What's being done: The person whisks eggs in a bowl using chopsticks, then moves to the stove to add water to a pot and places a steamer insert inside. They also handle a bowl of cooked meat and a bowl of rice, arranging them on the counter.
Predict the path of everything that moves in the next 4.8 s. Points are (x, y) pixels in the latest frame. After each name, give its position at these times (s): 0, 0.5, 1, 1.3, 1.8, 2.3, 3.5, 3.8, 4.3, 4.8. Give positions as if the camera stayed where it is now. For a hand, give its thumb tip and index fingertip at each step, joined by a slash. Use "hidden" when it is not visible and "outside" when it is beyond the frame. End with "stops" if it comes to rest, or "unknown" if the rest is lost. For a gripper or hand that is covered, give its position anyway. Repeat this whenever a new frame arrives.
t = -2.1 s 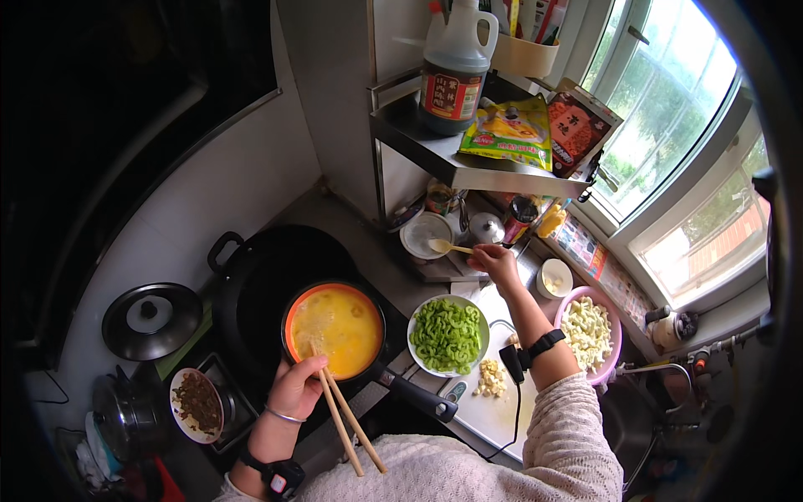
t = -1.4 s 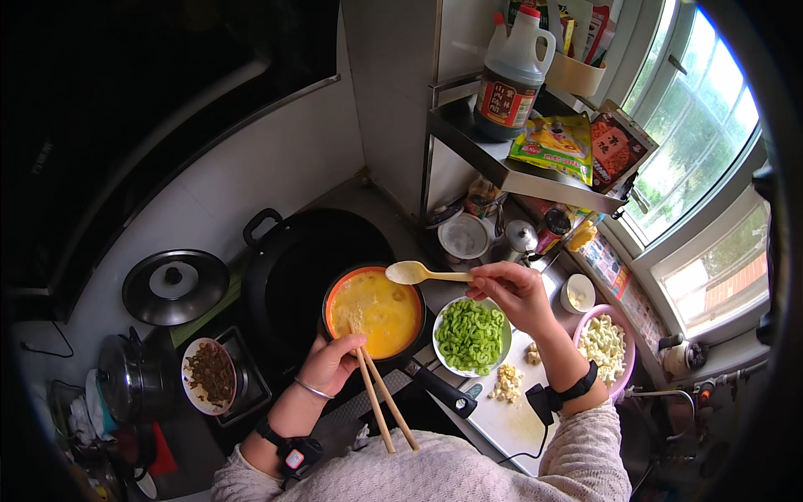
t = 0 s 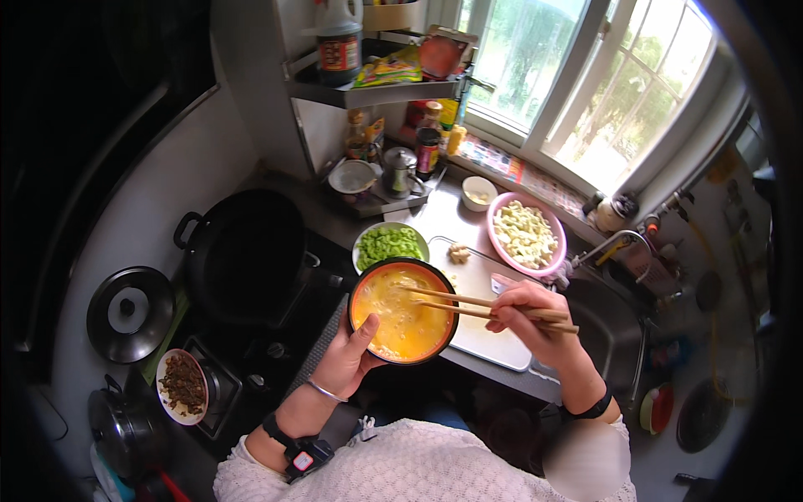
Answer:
orange and black bowl of eggs: (403, 311) (529, 343) (573, 341) (580, 337) (580, 332) (577, 334) (571, 338) stops
pair of wooden chopsticks: (487, 309) (589, 346) (625, 350) (632, 339) (624, 344) (631, 332) (622, 342) stops
left hand: (375, 315)/(375, 299) (506, 333)/(510, 331) (558, 327)/(560, 332) (564, 320)/(567, 327) (566, 315)/(567, 323) (563, 317)/(562, 320) (558, 322)/(555, 324) (557, 324)/(555, 327) stops
right hand: (500, 315)/(495, 309) (597, 339)/(586, 339) (627, 340)/(621, 345) (641, 332)/(631, 334) (627, 332)/(618, 341) (636, 328)/(626, 332) (631, 331)/(619, 337) (631, 330)/(617, 338) (625, 332)/(613, 341) (632, 331)/(618, 338)

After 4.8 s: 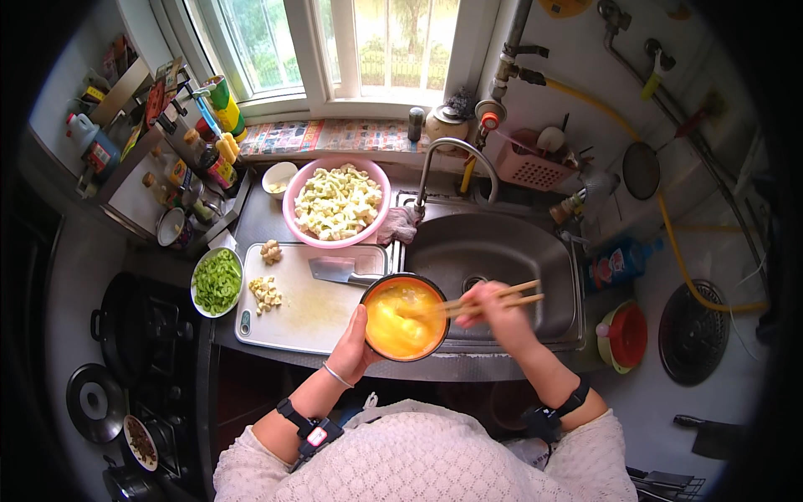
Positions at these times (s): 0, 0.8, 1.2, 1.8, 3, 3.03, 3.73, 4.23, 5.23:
pair of wooden chopsticks: (474, 302) (476, 300) (475, 303) (477, 305) (460, 320) (465, 319) (471, 323) (471, 324) (464, 331)
left hand: (361, 307)/(384, 306) (363, 311)/(384, 307) (360, 312)/(382, 307) (358, 314)/(381, 310) (345, 314)/(376, 311) (345, 314)/(374, 310) (353, 316)/(379, 312) (354, 317)/(382, 314) (347, 319)/(374, 316)
right hand: (485, 281)/(469, 296) (491, 279)/(474, 292) (491, 284)/(474, 295) (489, 284)/(471, 296) (461, 320)/(450, 313) (460, 321)/(449, 317) (466, 301)/(453, 314) (461, 309)/(450, 323) (454, 318)/(443, 331)

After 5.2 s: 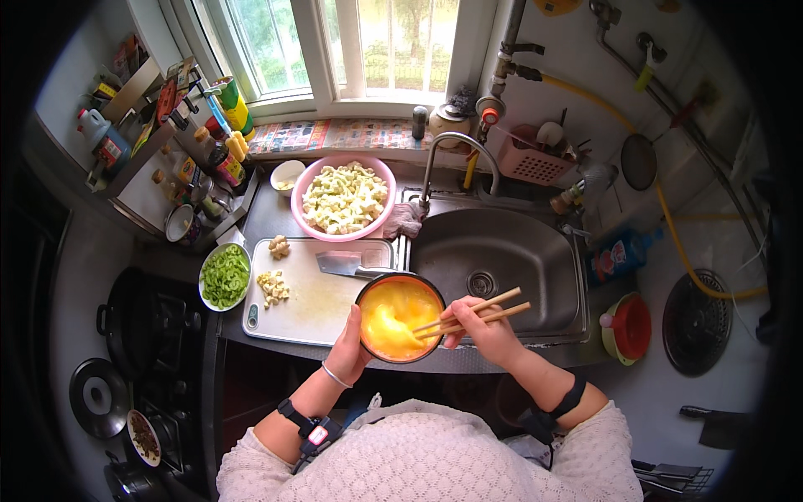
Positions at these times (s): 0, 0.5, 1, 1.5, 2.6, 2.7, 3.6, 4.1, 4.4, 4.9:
pair of wooden chopsticks: (469, 316) (468, 320) (464, 301) (471, 298) (473, 296) (468, 303) (479, 289) (487, 310) (444, 319) (478, 292)
right hand: (459, 304)/(448, 317) (445, 318)/(443, 322) (461, 293)/(450, 306) (469, 278)/(456, 291) (470, 278)/(459, 292) (466, 283)/(455, 299) (469, 283)/(457, 299) (463, 305)/(466, 307) (431, 316)/(427, 314) (474, 282)/(460, 288)

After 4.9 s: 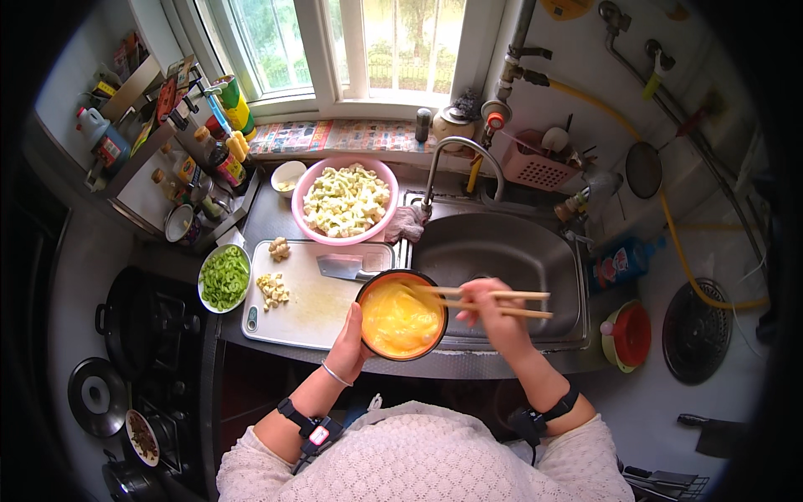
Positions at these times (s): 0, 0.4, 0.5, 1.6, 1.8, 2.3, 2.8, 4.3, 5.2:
orange and black bowl of eggs: (401, 315) (406, 314) (405, 315) (404, 320) (404, 322) (399, 325) (399, 325) (399, 326) (382, 346)
pair of wooden chopsticks: (479, 300) (478, 300) (474, 309) (471, 313) (471, 318) (466, 313) (473, 305) (479, 310) (445, 320)
left hand: (354, 304)/(377, 301) (358, 303)/(384, 301) (358, 303)/(383, 301) (357, 305)/(385, 305) (357, 307)/(384, 307) (352, 310)/(383, 310) (352, 312)/(384, 312) (350, 313)/(380, 313) (331, 343)/(365, 337)
right hand: (476, 289)/(461, 296) (476, 282)/(460, 300) (476, 283)/(461, 301) (465, 295)/(452, 310) (468, 296)/(453, 313) (463, 297)/(451, 313) (463, 300)/(450, 313) (470, 299)/(458, 306) (431, 307)/(424, 321)

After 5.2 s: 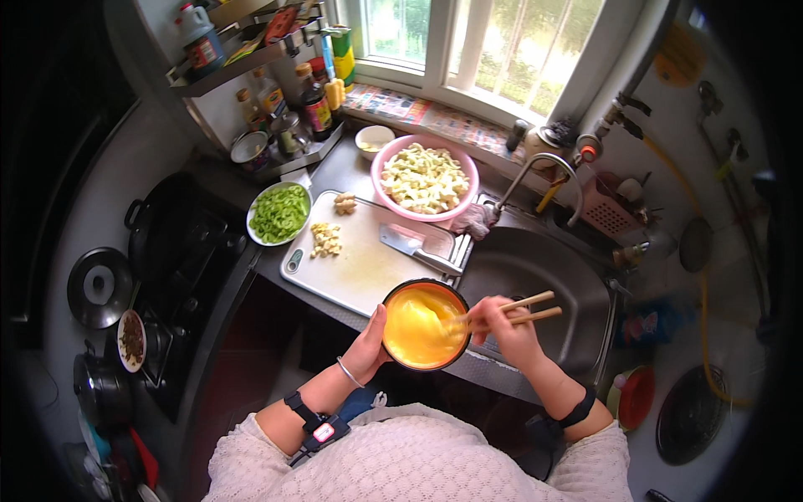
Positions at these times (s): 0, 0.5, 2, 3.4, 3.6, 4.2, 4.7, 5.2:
orange and black bowl of eggs: (425, 325) (358, 351) (220, 445) (231, 435) stops
pair of wooden chopsticks: (499, 316) (425, 345) (235, 441) (247, 442) (251, 437) (240, 427) (253, 433) (249, 446)
left hand: (379, 306)/(410, 312) (305, 342)/(344, 338) (187, 447)/(213, 432) (198, 441)/(221, 427) stops
right hand: (492, 300)/(479, 312) (411, 329)/(403, 345) (218, 428)/(228, 436) (228, 433)/(236, 436) (229, 425)/(238, 432) (230, 424)/(238, 433) (235, 423)/(243, 430) (231, 439)/(240, 445)

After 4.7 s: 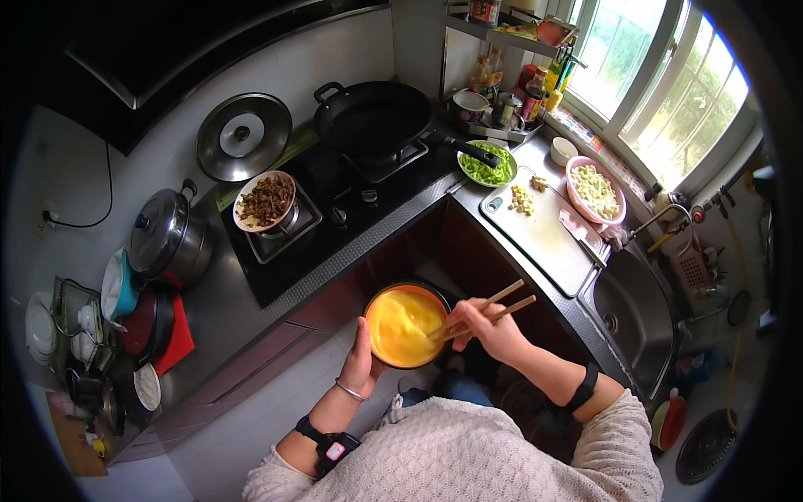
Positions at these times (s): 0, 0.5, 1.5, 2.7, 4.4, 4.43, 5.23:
orange and black bowl of eggs: (408, 325) (406, 330) (414, 328) (419, 323) (427, 319) (426, 318) (336, 336)
pair of wooden chopsticks: (481, 314) (476, 324) (487, 305) (493, 315) (496, 296) (499, 289) (379, 296)
left hand: (360, 319)/(391, 315) (358, 322)/(389, 316) (365, 319)/(397, 316) (371, 316)/(402, 313) (378, 316)/(407, 311) (377, 317)/(407, 310) (294, 345)/(324, 329)
right hand: (468, 297)/(458, 312) (462, 311)/(452, 326) (481, 294)/(470, 308) (480, 294)/(469, 310) (481, 297)/(474, 304) (485, 288)/(478, 297) (365, 284)/(365, 300)

